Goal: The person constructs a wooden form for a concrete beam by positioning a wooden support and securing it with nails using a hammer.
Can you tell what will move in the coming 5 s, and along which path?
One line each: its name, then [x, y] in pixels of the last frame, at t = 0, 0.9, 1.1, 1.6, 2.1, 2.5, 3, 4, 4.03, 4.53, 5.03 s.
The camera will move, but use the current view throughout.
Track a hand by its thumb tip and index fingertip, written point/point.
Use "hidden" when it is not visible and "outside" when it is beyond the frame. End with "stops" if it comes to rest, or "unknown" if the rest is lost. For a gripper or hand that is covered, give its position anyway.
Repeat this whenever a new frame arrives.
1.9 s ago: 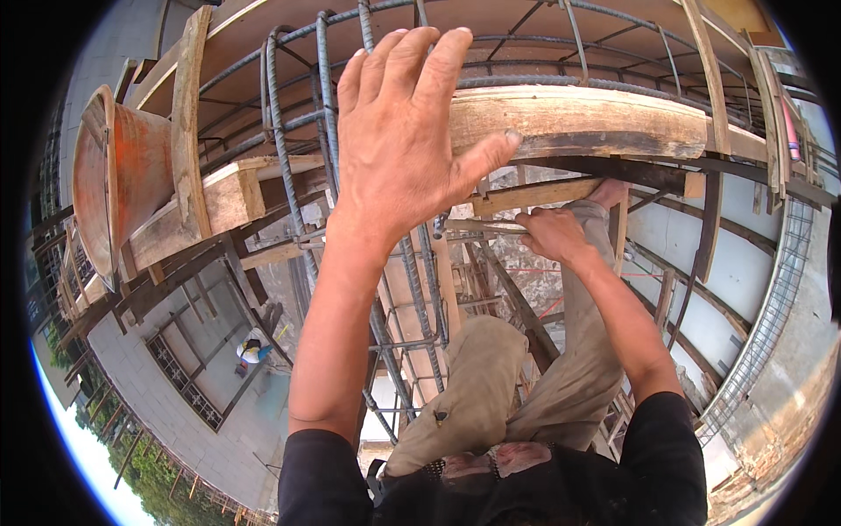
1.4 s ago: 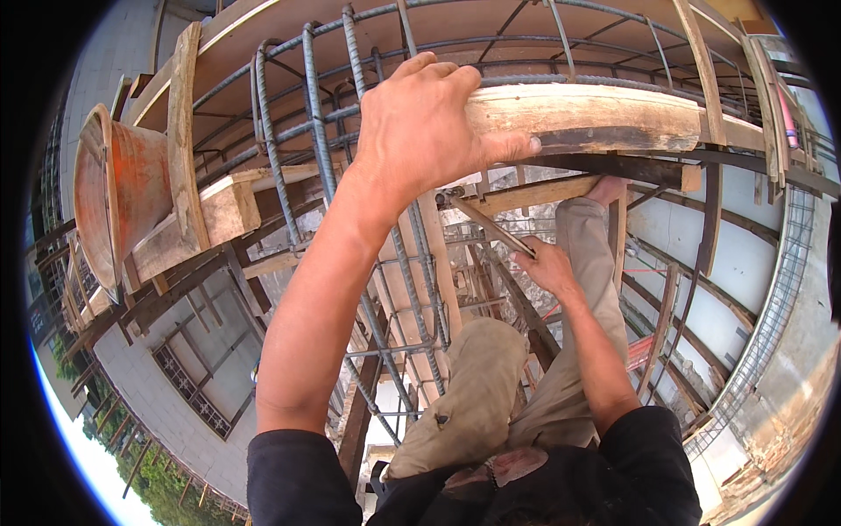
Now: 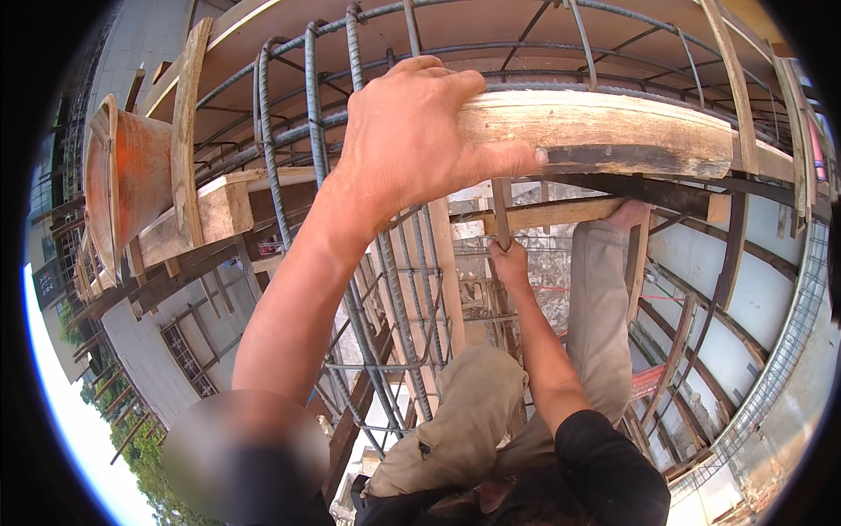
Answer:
wooden-handled hammer: [501, 213] [499, 204] [513, 222] [490, 207] [496, 202] [609, 300] [657, 463] [684, 486] [681, 481] [673, 478] [669, 484]
left hand: [518, 161]/[450, 97] [531, 156]/[465, 96] [513, 160]/[446, 102] [519, 159]/[454, 96] [533, 155]/[464, 102] [513, 104]/[462, 75] [371, 302]/[316, 263] [351, 261]/[338, 246] [345, 253]/[335, 239] [326, 233]/[325, 227] [329, 233]/[326, 222]
right hand: [487, 241]/[490, 247] [494, 233]/[498, 235] [485, 234]/[489, 240] [487, 238]/[494, 238] [489, 237]/[498, 238] [557, 339]/[565, 333] [636, 505]/[665, 489] [653, 509]/[651, 510] [652, 506]/[651, 508] [643, 510]/[648, 504] [643, 513]/[644, 510]

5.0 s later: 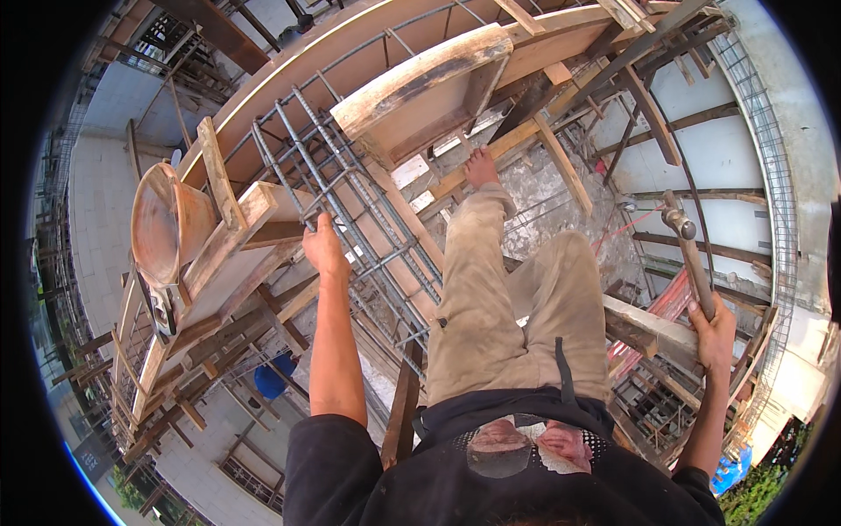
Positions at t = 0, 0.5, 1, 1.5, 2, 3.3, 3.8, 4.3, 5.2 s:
wooden-handled hammer: [692, 262] [693, 267] [703, 319] [685, 316] [691, 290] hidden [682, 276] [675, 294] [542, 132]
left hand: [326, 214]/[322, 217] [322, 216]/[324, 218] [318, 237]/[324, 244] [322, 245]/[330, 258] [326, 236]/[335, 256] [181, 236]/[183, 236] [177, 233]/[179, 230] [151, 230]/[153, 227] [484, 23]/[479, 23]
right hand: [694, 302]/[697, 304] [692, 308]/[699, 307] [694, 339]/[695, 338] [690, 334]/[694, 343] [694, 321]/[702, 324] [660, 278]/[673, 260] [686, 310]/[700, 302] [685, 329]/[701, 328] [536, 160]/[529, 164]

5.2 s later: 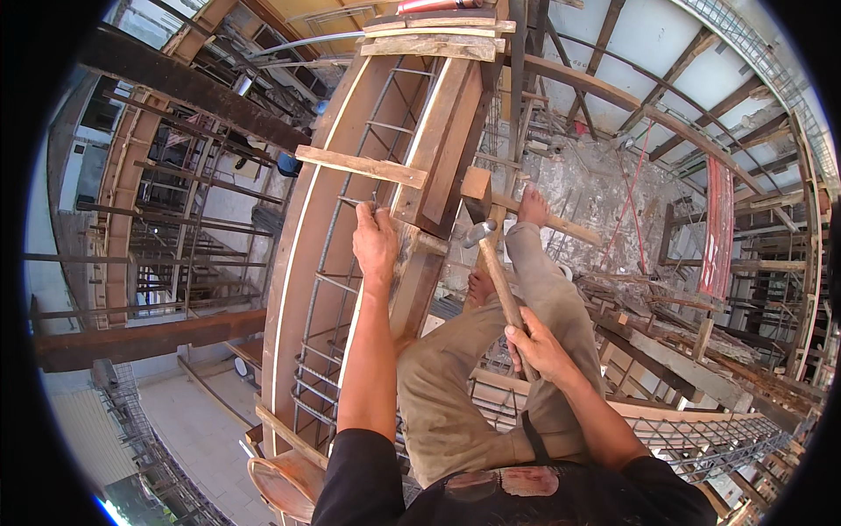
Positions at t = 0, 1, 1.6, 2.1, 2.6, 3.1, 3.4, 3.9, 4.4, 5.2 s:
wooden-handled hammer: [501, 284] [459, 263] [476, 241] [509, 212] [499, 247] [459, 244] [465, 260] [514, 318] [525, 312] [429, 298]
steel nail: hidden hidden [356, 250] [365, 282] [365, 278] [353, 291] [346, 298] [336, 310] [374, 242] [386, 238]
left hand: [379, 210]/[376, 208] [372, 217]/[373, 218] [362, 258]/[358, 258] [367, 292]/[362, 288] [370, 287]/[361, 285] [357, 279]/[347, 277] [353, 309]/[345, 308] [347, 312]/[339, 308] [381, 237]/[381, 235] [393, 236]/[389, 233]
right hand: [510, 324]/[509, 320] [482, 311]/[484, 289] [495, 289]/[499, 257] [488, 294]/[501, 262] [502, 307]/[513, 290] [475, 292]/[488, 274] [485, 305]/[496, 306] [522, 359]/[529, 360] [535, 372]/[539, 348] [481, 335]/[486, 308]

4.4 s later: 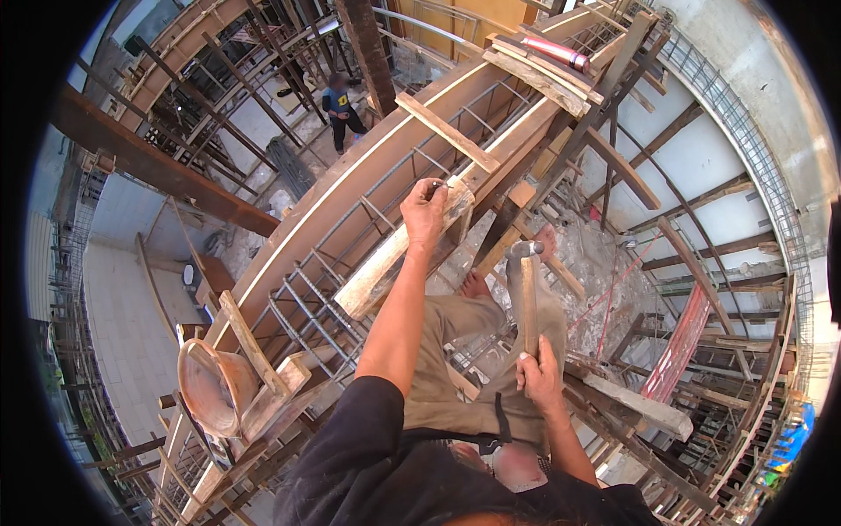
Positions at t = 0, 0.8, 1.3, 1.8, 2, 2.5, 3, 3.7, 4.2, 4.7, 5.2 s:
wooden-handled hammer: [530, 300] [469, 247] [449, 250] [462, 244] [474, 225] [481, 242] [465, 248] [463, 235] [448, 317] [495, 208] [479, 281]
steel nail: [434, 188] [446, 190] [453, 192] [453, 191] hidden hidden hidden hidden hidden hidden hidden
left hand: [442, 187]/[442, 186] [453, 191]/[449, 188] [460, 193]/[458, 190] [460, 194]/[456, 188] [456, 193]/[451, 188] [458, 203]/[450, 188] [444, 240]/[420, 217] [445, 241]/[417, 223] [439, 240]/[414, 222] [447, 238]/[420, 217] [441, 243]/[417, 224]
right hand: [521, 353]/[526, 337] [499, 294]/[510, 276] [494, 289]/[506, 270] [503, 278]/[518, 263] [507, 268]/[524, 260] [514, 276]/[529, 264] [505, 274]/[527, 262] [500, 270]/[523, 261] [490, 306]/[508, 281] [516, 245]/[537, 246] [510, 308]/[525, 286]

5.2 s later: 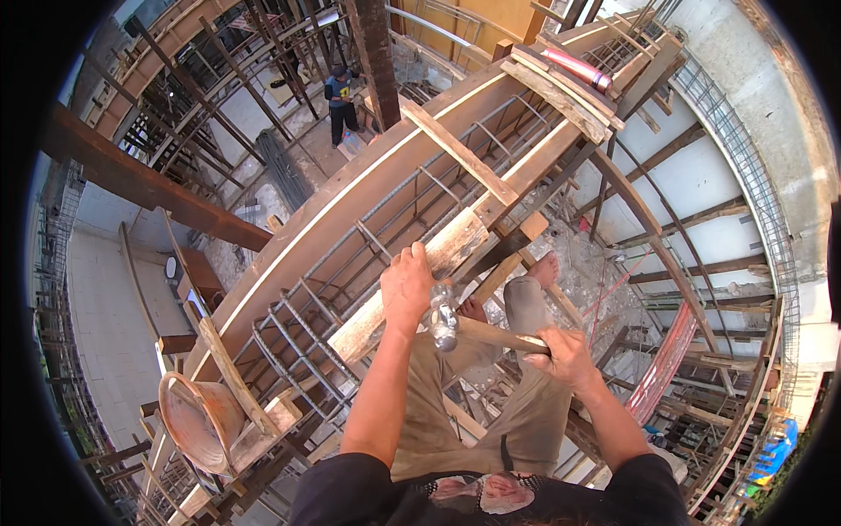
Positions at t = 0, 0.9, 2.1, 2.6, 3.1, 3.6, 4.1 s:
wooden-handled hammer: [489, 334] [543, 320] [477, 396] [511, 256] [485, 263] [454, 378] [504, 275]
left hand: [445, 284]/[419, 261] [458, 295]/[433, 262] [444, 279]/[419, 262] [453, 279]/[426, 257] [448, 279]/[422, 262] [439, 280]/[413, 264] [454, 274]/[428, 255]
right hand: [520, 364]/[537, 341] [536, 356]/[545, 342] [514, 364]/[533, 336] [534, 309]/[553, 297] [523, 308]/[545, 300] [506, 349]/[524, 327] [536, 308]/[553, 294]

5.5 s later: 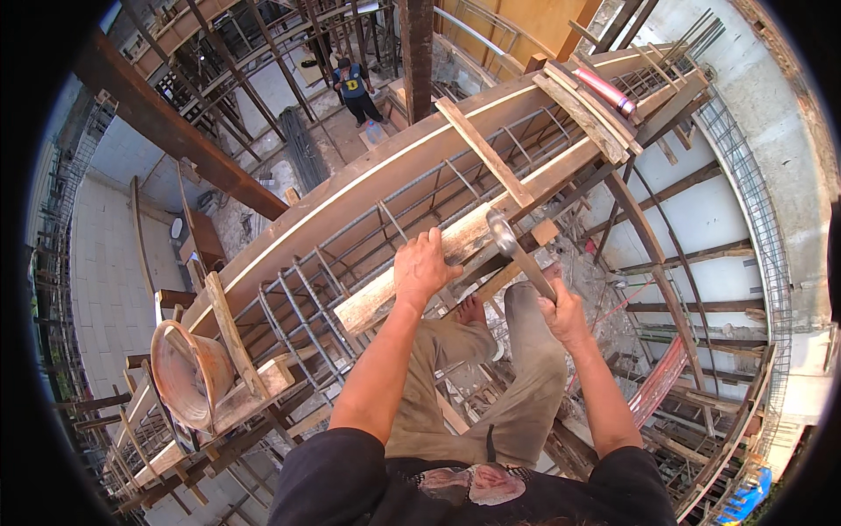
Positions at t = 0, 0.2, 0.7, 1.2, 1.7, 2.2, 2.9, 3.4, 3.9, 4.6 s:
wooden-handled hammer: [526, 263] [526, 234] [523, 244] [521, 351] [526, 347] [528, 351] [519, 347] [467, 259] [364, 235] [363, 244]
left hand: [454, 270]/[432, 246] [450, 272]/[427, 252] [454, 267]/[432, 243] [433, 285]/[418, 257] [358, 335]/[332, 306] [360, 316]/[341, 286] [359, 324]/[336, 294] [359, 350]/[335, 329] [370, 351]/[341, 328] [370, 350]/[341, 327]
right hand: [546, 294]/[551, 290] [538, 287]/[545, 292] [542, 282]/[547, 290] [521, 388]/[512, 396] [517, 380]/[512, 389] [514, 381]/[509, 387] [507, 384]/[506, 389] [494, 307]/[502, 287] [393, 272]/[399, 248] [416, 293]/[419, 265]

